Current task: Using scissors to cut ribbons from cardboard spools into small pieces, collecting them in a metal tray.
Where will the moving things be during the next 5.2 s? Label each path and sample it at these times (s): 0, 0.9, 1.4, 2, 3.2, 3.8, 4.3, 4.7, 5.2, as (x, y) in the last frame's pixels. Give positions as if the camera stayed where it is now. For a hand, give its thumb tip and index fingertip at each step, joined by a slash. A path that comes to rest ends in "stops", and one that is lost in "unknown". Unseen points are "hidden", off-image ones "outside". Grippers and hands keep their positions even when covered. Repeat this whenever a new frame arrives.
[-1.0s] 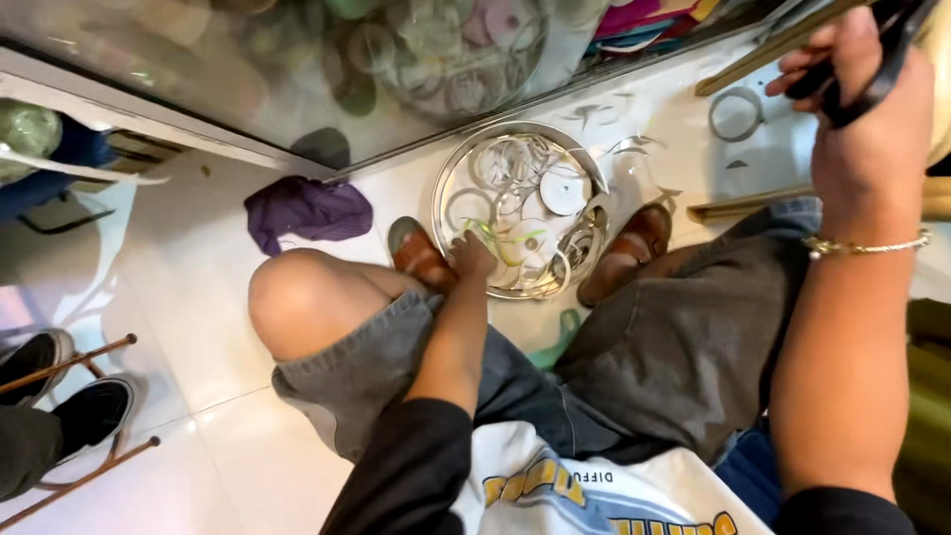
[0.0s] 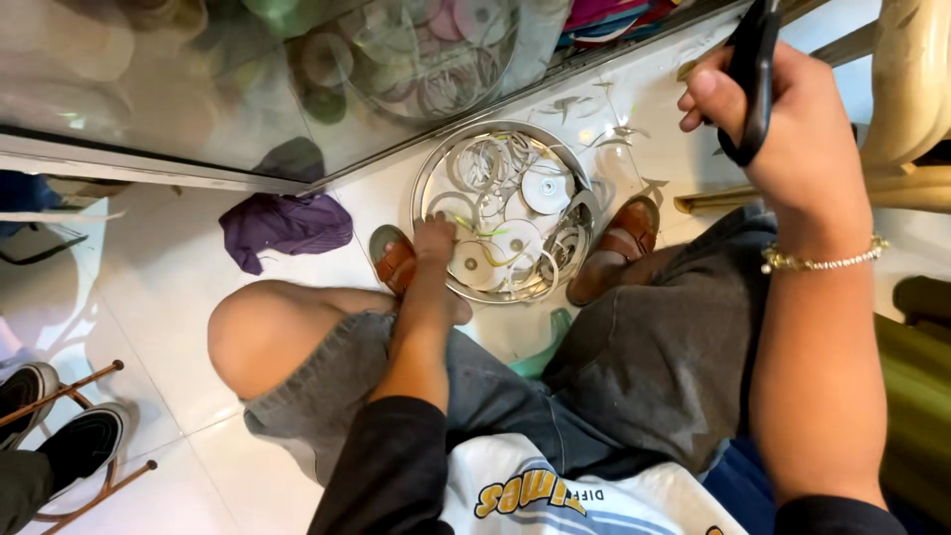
black-handled scissors: (752, 74) (611, 108) (542, 124) (494, 119) hidden hidden (538, 164) hidden hidden
white spool of neon green ribbon: (470, 250) (624, 107) (575, 52) outside outside (589, 109) (600, 81) (613, 91) (588, 86)
left hand: (447, 237)/(448, 230) (611, 99)/(627, 38) (566, 29)/(559, 12) (483, 5)/(521, 37) (407, 94)/(388, 116) (600, 113)/(594, 91) (588, 79)/(595, 57) (599, 89)/(591, 35) (579, 74)/(578, 50)
right hand: (687, 75)/(695, 94) (604, 130)/(626, 58) (664, 50)/(630, 31) outside outside (649, 86)/(637, 73) (662, 60)/(624, 108) (640, 87)/(636, 88) (633, 79)/(621, 56)

